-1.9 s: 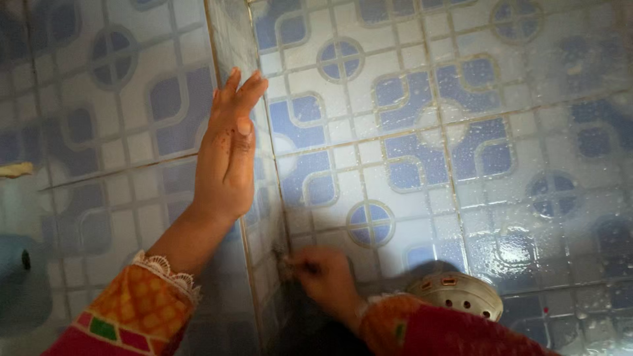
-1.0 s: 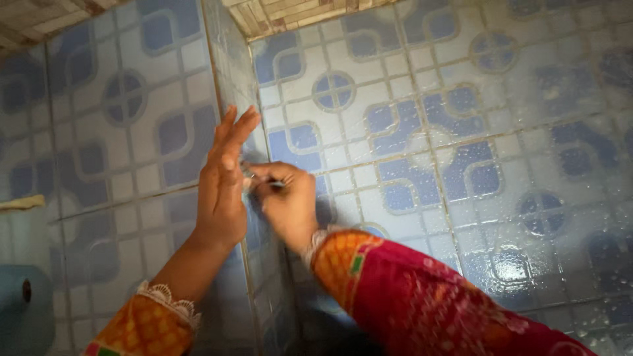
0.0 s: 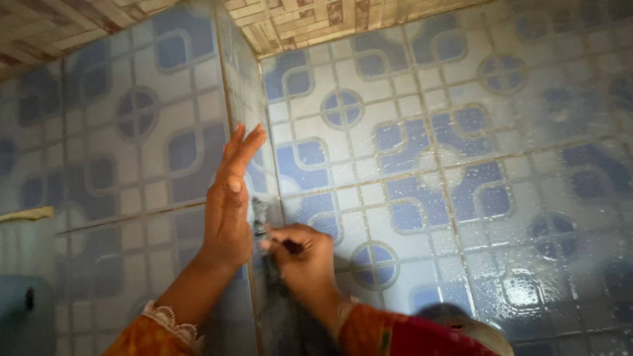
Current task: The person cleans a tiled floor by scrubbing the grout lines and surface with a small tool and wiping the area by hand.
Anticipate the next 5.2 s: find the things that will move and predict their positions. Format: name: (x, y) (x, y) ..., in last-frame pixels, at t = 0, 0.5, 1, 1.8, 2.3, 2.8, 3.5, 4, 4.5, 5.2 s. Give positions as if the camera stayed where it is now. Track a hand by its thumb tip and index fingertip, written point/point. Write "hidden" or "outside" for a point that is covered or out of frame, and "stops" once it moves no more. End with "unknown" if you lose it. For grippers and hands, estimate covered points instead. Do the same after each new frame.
gray steel wool scrubber: (261, 222) (278, 227) (287, 230) (262, 183) (299, 265) (475, 168) (325, 249) (521, 188) (438, 220) (558, 219)
left hand: (234, 182)/(263, 138) (247, 178)/(266, 139) (247, 177)/(263, 140) (252, 173)/(265, 140) (295, 188)/(290, 148) (292, 195)/(284, 155) stops
right hand: (270, 244)/(273, 237) (276, 240)/(280, 242) (285, 241)/(287, 238) (263, 196)/(265, 190) (299, 287)/(295, 272) (476, 182)/(474, 178) (337, 271)/(325, 253) (525, 198)/(527, 198) (445, 234)/(443, 226) (557, 233)/(559, 233)

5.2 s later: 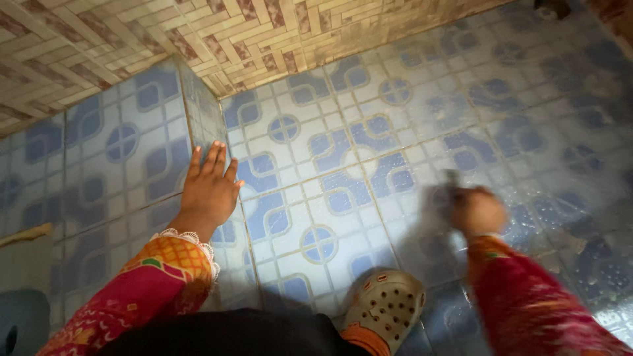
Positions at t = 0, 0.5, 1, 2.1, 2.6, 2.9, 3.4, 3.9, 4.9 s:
gray steel wool scrubber: (453, 188) (568, 207) (305, 186) (482, 198) outside outside (467, 196) (632, 308) outside
left hand: (241, 183)/(233, 158) (243, 187)/(235, 160) (288, 177)/(276, 150) (261, 161)/(253, 135) (251, 156)/(237, 131) (309, 173)/(316, 144) (450, 107)/(474, 105) (484, 181)/(564, 184) (608, 224)/outside
right hand: (453, 198)/(458, 199) (553, 208)/(559, 215) (312, 195)/(308, 182) (482, 185)/(484, 186) outside outside (469, 207)/(471, 213) outside outside

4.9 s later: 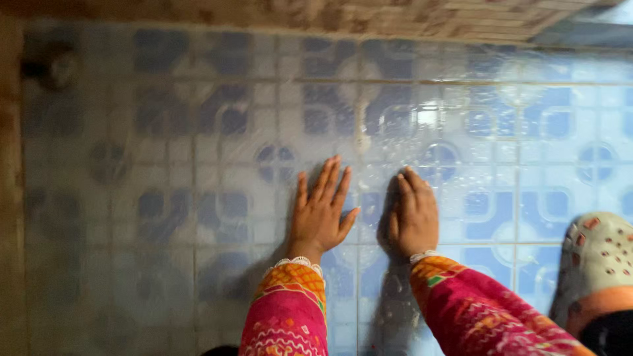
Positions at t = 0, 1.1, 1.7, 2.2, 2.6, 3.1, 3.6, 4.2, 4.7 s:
gray steel wool scrubber: (404, 174) hidden hidden hidden hidden hidden hidden outside outside
left hand: (358, 208)/(347, 166) (421, 151)/(415, 120) (425, 145)/(422, 111) (428, 152)/(441, 114) (430, 156)/(440, 116) (430, 153)/(437, 118) (433, 160)/(435, 127) outside (444, 284)/(443, 257)
right hand: (396, 203)/(400, 175) (409, 204)/(428, 170) (487, 183)/(523, 157) (489, 186)/(522, 160) (493, 190)/(527, 164) (530, 310)/(537, 266) outside outside outside

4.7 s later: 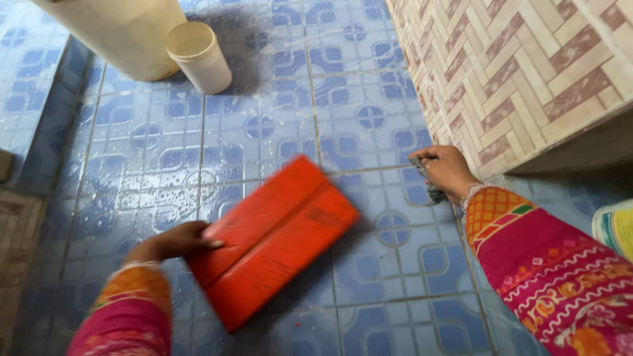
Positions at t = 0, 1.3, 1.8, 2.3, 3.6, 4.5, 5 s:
low red wooden stool: (271, 237) (122, 276) stops
left hand: (218, 245)/(215, 236) (259, 259)/(259, 215) (258, 264)/(258, 203) (259, 266)/(259, 206) (259, 260)/(257, 204) (262, 264)/(259, 207) (226, 274)/(216, 237)
right hand: (421, 160)/(408, 159) (282, 246)/(300, 213) (417, 254)/(445, 239) (311, 240)/(337, 210) (329, 314)/(353, 277) (376, 230)/(395, 205) (330, 302)/(321, 291)

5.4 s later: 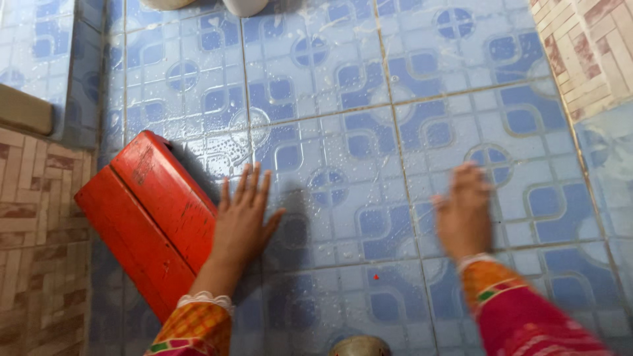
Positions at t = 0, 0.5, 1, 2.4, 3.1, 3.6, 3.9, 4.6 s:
gray steel wool scrubber: hidden hidden hidden (438, 247) (436, 236) (429, 226) (477, 151) (431, 182)
left hand: (283, 209)/(266, 170) (325, 182)/(314, 145) (364, 190)/(364, 148) (356, 246)/(381, 201) (355, 282)/(382, 194) (369, 220)/(375, 191) (367, 221)/(378, 192) (356, 255)/(380, 194)
right hand: (436, 198)/(461, 165) (406, 173)/(423, 138) (456, 253)/(470, 211) (453, 246)/(438, 236) (450, 244)/(436, 236) (445, 235)/(436, 229) (493, 157)/(484, 161) (442, 190)/(439, 189)

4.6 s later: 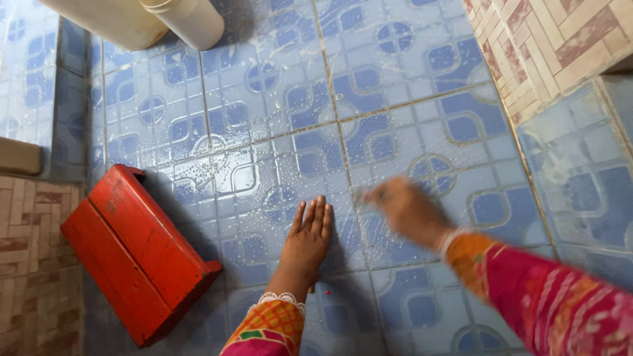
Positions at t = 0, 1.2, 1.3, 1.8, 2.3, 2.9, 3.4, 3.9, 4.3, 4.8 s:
gray steel wool scrubber: (362, 197) hidden hidden (481, 87) (488, 134) (497, 196) (524, 241) (346, 280) (512, 207) (328, 301)
left hand: (304, 270)/(324, 209) (313, 254)/(323, 203) (306, 283)/(322, 209) (313, 253)/(330, 198) (309, 290)/(327, 201) (304, 289)/(324, 203) (310, 277)/(323, 203) (307, 287)/(322, 206) (326, 235)/(327, 202) (285, 273)/(255, 229)
right hand: (372, 204)/(371, 202) (413, 149)/(438, 111) (371, 187)/(385, 145) (443, 135)/(477, 92) (365, 322)/(359, 258) (472, 253)/(499, 200) (485, 286)/(526, 245) (351, 345)/(350, 286) (473, 245)/(507, 208) outside/(328, 304)

